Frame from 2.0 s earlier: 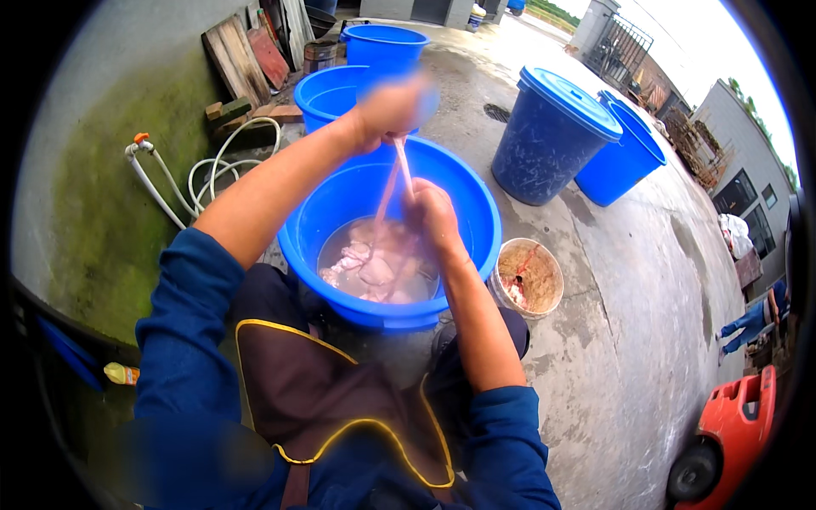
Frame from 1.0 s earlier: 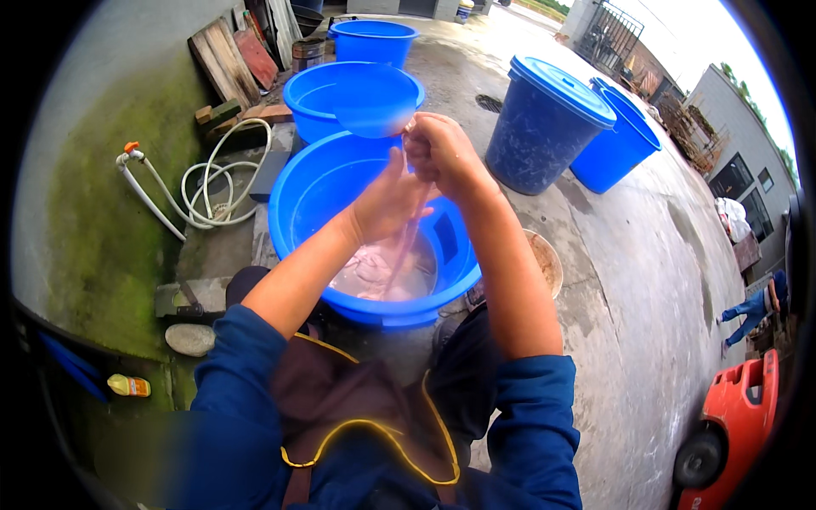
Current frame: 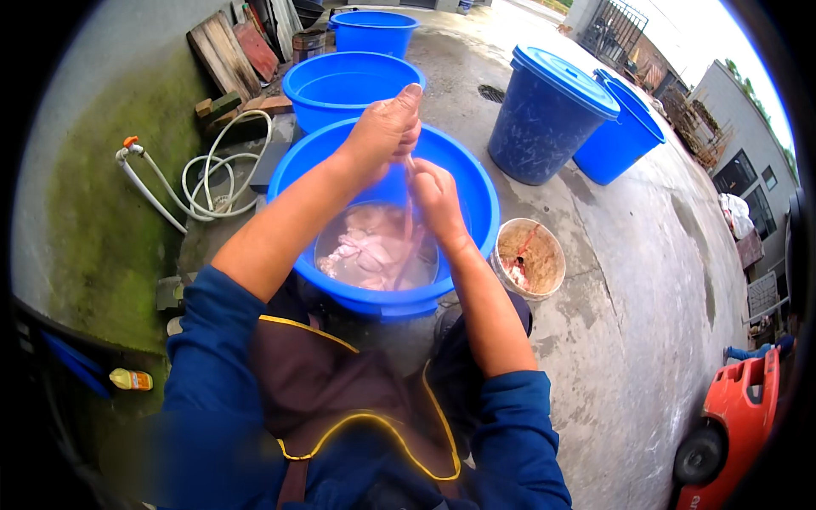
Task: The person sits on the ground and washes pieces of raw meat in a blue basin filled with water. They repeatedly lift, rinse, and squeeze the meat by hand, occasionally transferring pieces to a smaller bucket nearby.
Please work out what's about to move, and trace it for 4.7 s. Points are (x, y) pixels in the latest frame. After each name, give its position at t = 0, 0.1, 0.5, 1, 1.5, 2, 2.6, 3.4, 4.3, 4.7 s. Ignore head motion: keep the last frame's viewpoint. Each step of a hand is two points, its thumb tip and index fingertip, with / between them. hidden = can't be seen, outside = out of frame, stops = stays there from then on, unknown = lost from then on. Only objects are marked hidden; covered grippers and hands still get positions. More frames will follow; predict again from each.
long pink intestine strand: (409, 166) (405, 162) (406, 167) (400, 173) (395, 172) (392, 160) (375, 156) (378, 142) (390, 149) (381, 153)
left hand: (417, 85)/(397, 125) (410, 74)/(392, 112) (418, 85)/(394, 128) (422, 103)/(388, 144) (416, 97)/(394, 131) (405, 67)/(380, 105) (375, 64)/(360, 99) (376, 54)/(363, 87) (383, 49)/(361, 102) (381, 48)/(357, 100)
right hand: (419, 177)/(411, 187) (420, 190)/(413, 200) (427, 176)/(401, 179) (404, 181)/(402, 195) (410, 199)/(405, 214) (419, 216)/(403, 217) (403, 208)/(397, 218) (400, 183)/(389, 191) (403, 177)/(370, 193) (388, 195)/(390, 209)

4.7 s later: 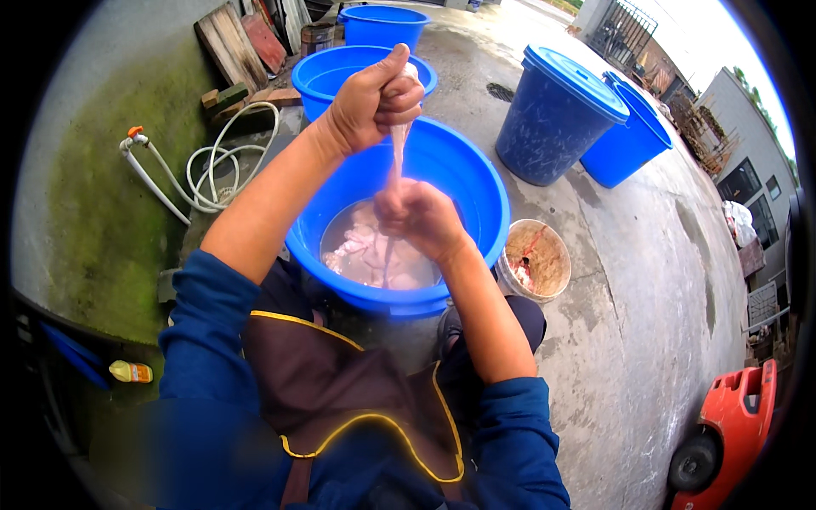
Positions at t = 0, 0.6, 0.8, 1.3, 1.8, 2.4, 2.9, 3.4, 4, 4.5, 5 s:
long pink intestine strand: (398, 150) (397, 159) (395, 163) (391, 132) (398, 162) (417, 151) (413, 157) (408, 167) (406, 167) (391, 153) (401, 157)
left hand: (401, 43)/(375, 95) (400, 59)/(382, 95) (394, 46)/(379, 83) (363, 91)/(388, 103) (414, 110)/(431, 133) (394, 135)/(433, 146) (408, 100)/(408, 142) (416, 81)/(400, 125) (407, 71)/(395, 108) (390, 65)/(380, 101) (399, 61)/(386, 97)
right hand: (403, 193)/(405, 208) (408, 217)/(407, 229) (402, 239)/(399, 248) (421, 165)/(398, 155) (417, 170)/(401, 178) (428, 152)/(413, 156) (428, 169)/(422, 186) (422, 180)/(413, 191) (423, 213)/(409, 218) (412, 194)/(407, 202) (417, 210)/(407, 215)

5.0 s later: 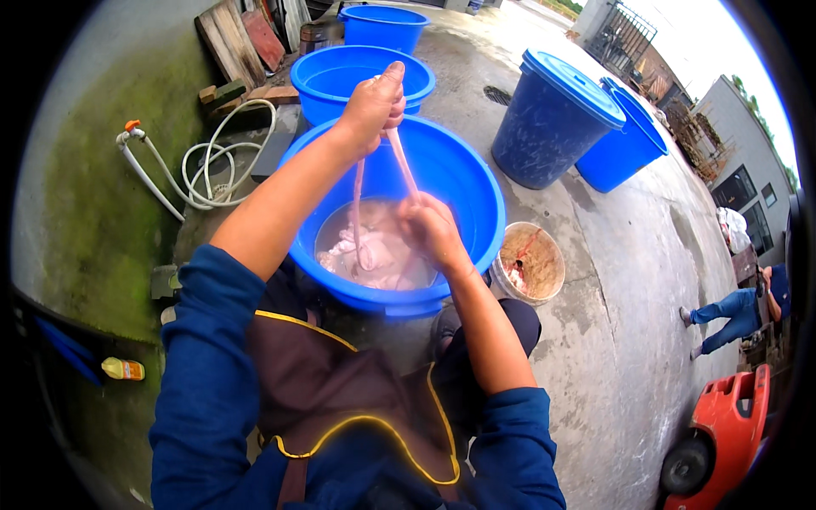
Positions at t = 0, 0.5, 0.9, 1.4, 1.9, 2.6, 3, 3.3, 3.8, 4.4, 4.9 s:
long pink intestine strand: (399, 157) (392, 133) (401, 137) (399, 127) (403, 117) (391, 123) (386, 116) (390, 116) (384, 127) (486, 91) (594, 68)
left hand: (400, 60)/(386, 95) (390, 43)/(378, 74) (401, 37)/(396, 63) (389, 10)/(376, 48) outside/(391, 44) (391, 15)/(376, 50) (375, 16)/(368, 41) (367, 10)/(365, 33) (334, 74)/(349, 92) (447, 56)/(470, 75) (576, 41)/(581, 55)
right hand: (413, 210)/(403, 215) (423, 176)/(416, 191) (429, 201)/(421, 214) (432, 210)/(415, 206) (432, 164)/(401, 169) (413, 198)/(415, 209) (419, 188)/(415, 201) (430, 203)/(421, 216) (464, 176)/(446, 177) (499, 103)/(475, 99) (618, 94)/(603, 92)

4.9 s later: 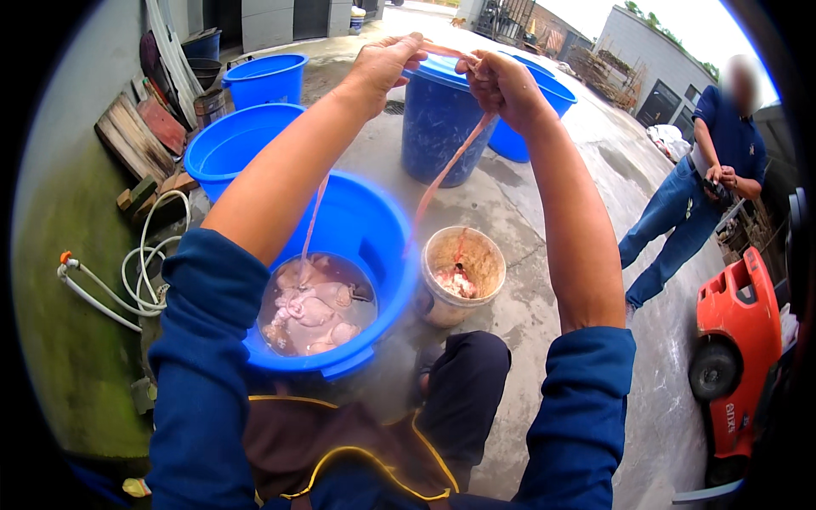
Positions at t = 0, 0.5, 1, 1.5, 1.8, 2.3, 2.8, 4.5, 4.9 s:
long pink intestine strand: (444, 52) (506, 137) (514, 165) (492, 187) (480, 189) (471, 183) (487, 176) (476, 184) (472, 185)
left hand: (416, 32)/(429, 44) (511, 111)/(514, 121) (521, 129)/(517, 148) (524, 151)/(507, 169) (511, 151)/(495, 168) (495, 130)/(486, 148) (505, 129)/(495, 144) (501, 149)/(498, 159) (498, 147)/(484, 162)
right hand: (477, 69)/(461, 73) (524, 150)/(503, 138) (516, 171)/(512, 179) (497, 196)/(490, 206) (489, 209)/(482, 214) (472, 245)/(466, 249) (498, 234)/(489, 231) (486, 188)/(474, 186) (478, 199)/(470, 205)

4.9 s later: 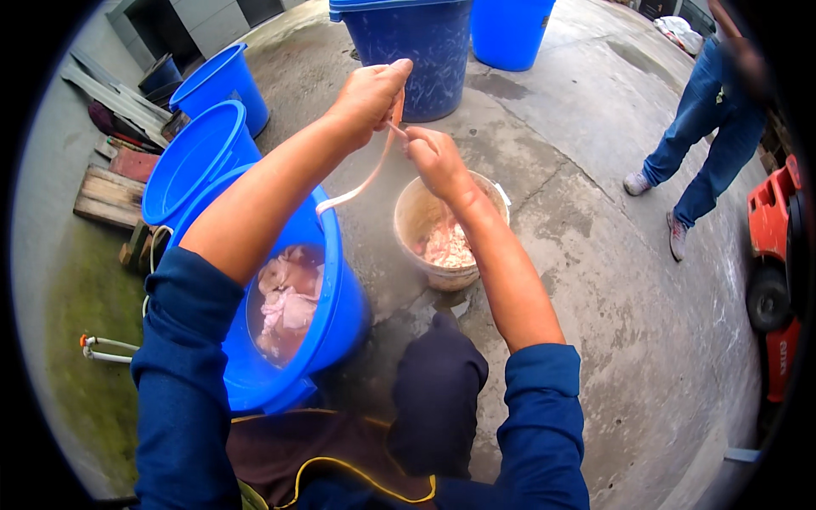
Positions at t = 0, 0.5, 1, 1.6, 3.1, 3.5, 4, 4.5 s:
long pink intestine strand: (393, 127) (388, 124) (397, 130) (389, 134) (362, 104) (325, 76) (223, 82) (197, 112)
left hand: (412, 60)/(395, 89) (391, 48)/(384, 77) (405, 54)/(389, 86) (392, 54)/(384, 79) (344, 25)/(344, 46) outside/(289, 19) outside (141, 17)/(140, 31)
right hand: (411, 143)/(408, 153) (439, 193)/(429, 197) (420, 143)/(410, 157) (430, 194)/(426, 200) (436, 195)/(433, 199) (443, 212)/(440, 217) (451, 225)/(454, 226) (441, 217)/(445, 207)

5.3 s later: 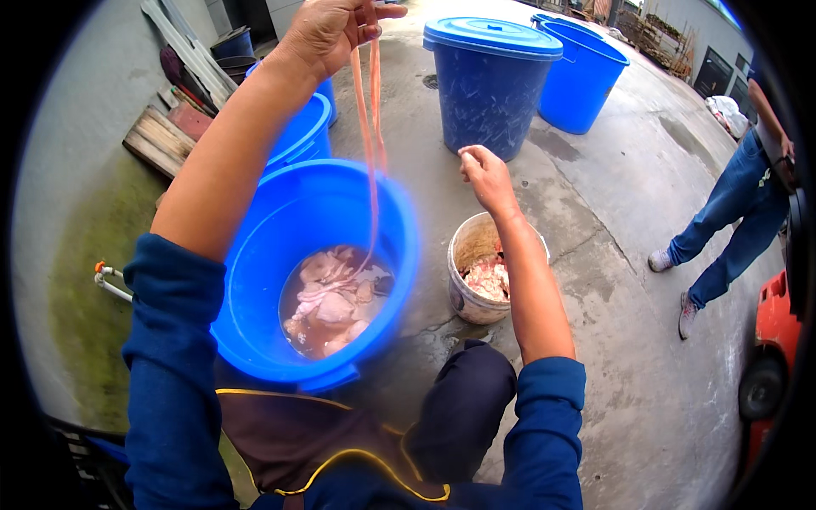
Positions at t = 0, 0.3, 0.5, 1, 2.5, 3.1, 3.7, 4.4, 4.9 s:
long pink intestine strand: (367, 96) (370, 76) (364, 77) (341, 101) (342, 84) (310, 74) (212, 117) (193, 218) (240, 288)
left hand: outside outside/(385, 1) (343, 10)/(348, 30) (323, 33)/(322, 56) (294, 9)/(294, 25) outside (171, 50)/(167, 70) (143, 155)/(146, 178) (230, 242)/(230, 263)
right hand: (465, 158)/(462, 156) (387, 91)/(369, 104) (402, 104)/(394, 118) (426, 165)/(427, 175) (512, 252)/(504, 260) (543, 212)/(540, 215) (496, 268)/(496, 268) (500, 264)/(494, 255) (389, 206)/(389, 212)

